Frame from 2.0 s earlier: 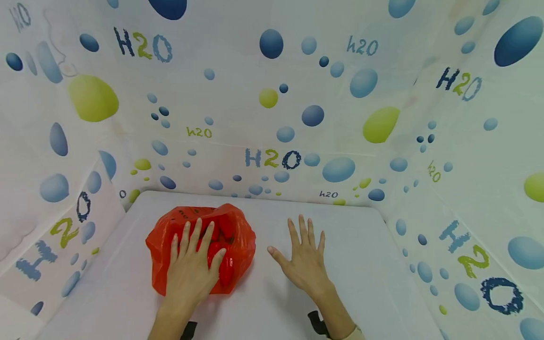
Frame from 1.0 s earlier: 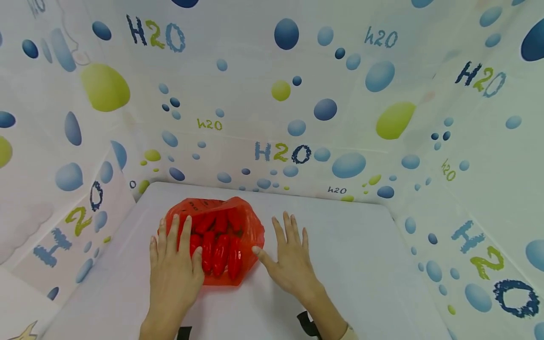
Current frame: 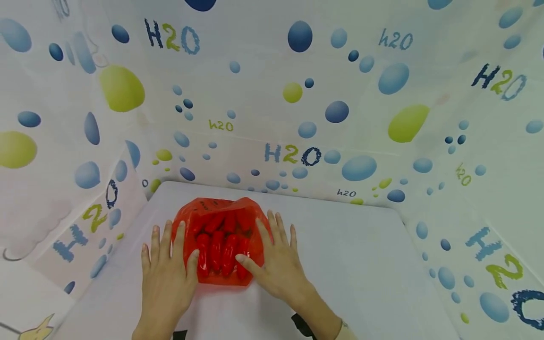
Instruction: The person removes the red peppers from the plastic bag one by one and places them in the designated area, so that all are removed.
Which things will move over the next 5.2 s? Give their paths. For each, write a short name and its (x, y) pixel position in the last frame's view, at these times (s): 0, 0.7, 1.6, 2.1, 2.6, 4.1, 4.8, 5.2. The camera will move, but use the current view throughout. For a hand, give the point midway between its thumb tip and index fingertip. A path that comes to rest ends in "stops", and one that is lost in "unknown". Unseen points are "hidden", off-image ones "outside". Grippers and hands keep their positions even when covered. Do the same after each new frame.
left hand: (184, 237) (180, 245) (178, 252) (179, 255) (182, 260) (180, 268) stops
right hand: (241, 236) (221, 244) (211, 254) (225, 253) (230, 253) (242, 251) (242, 250) (246, 248)

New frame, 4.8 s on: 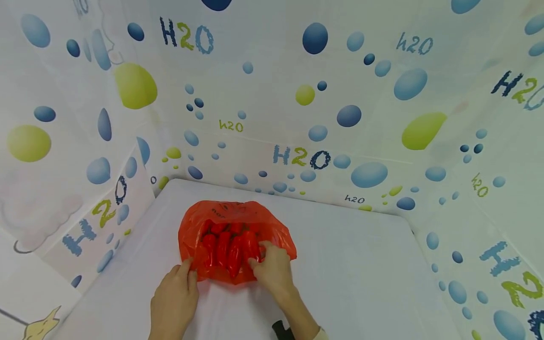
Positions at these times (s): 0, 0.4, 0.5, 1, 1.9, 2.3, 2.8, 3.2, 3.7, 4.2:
red chili pepper: (252, 248) (256, 247) (257, 246) (261, 244) (276, 241) (280, 241) (290, 237) (299, 234) (305, 233) (315, 232)
right hand: (248, 252) (252, 250) (253, 250) (257, 248) (271, 242) (275, 241) (285, 238) (294, 234) (301, 233) (311, 232)

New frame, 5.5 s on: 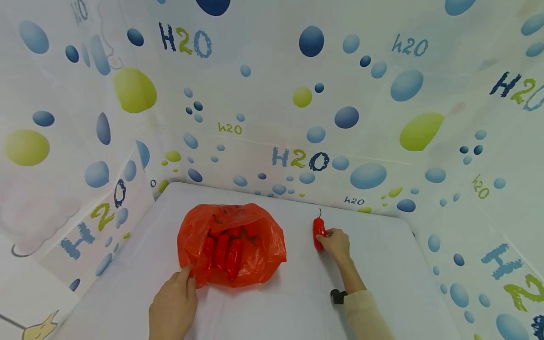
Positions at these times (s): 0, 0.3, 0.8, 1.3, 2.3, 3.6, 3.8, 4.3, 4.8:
right hand: (317, 235) (317, 235) (319, 228) (298, 218) (242, 238) (228, 258) (228, 260) (226, 266) (227, 269)

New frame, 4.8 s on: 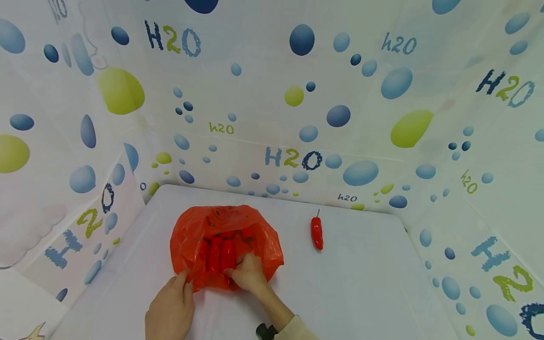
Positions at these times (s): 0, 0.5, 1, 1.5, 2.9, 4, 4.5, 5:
red chili pepper: (228, 257) (229, 253) (233, 248) (237, 245) (260, 231) (286, 220) (297, 217) (308, 219)
right hand: (222, 272) (226, 262) (228, 258) (233, 253) (255, 238) (280, 227) (292, 222) (303, 224)

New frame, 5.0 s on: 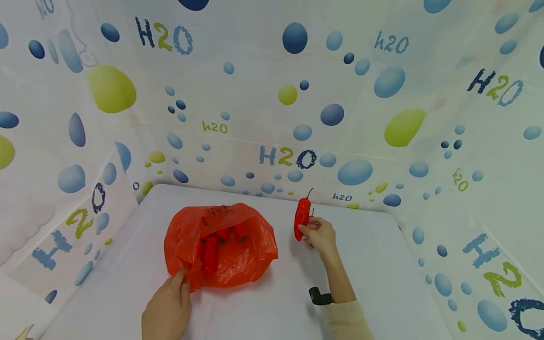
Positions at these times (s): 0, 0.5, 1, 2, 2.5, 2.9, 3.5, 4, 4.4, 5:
red chili pepper: (302, 218) (309, 221) (315, 223) (320, 229) stops
right hand: (297, 223) (304, 225) (311, 228) (318, 234) (320, 236) (320, 236) (318, 228) (308, 218) (296, 217) (276, 226)

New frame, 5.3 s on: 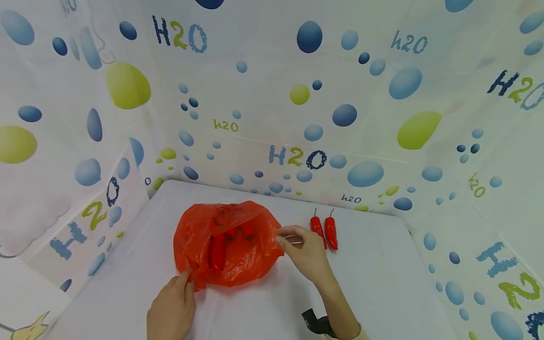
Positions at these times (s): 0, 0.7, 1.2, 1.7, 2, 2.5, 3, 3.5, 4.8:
red chili pepper: (218, 254) (218, 254) (218, 254) (218, 254) (218, 254) (218, 252) (219, 251) (222, 250) (230, 248)
right hand: (270, 236) (235, 258) (222, 259) (217, 259) (215, 263) (212, 264) (213, 259) (216, 261) (224, 256)

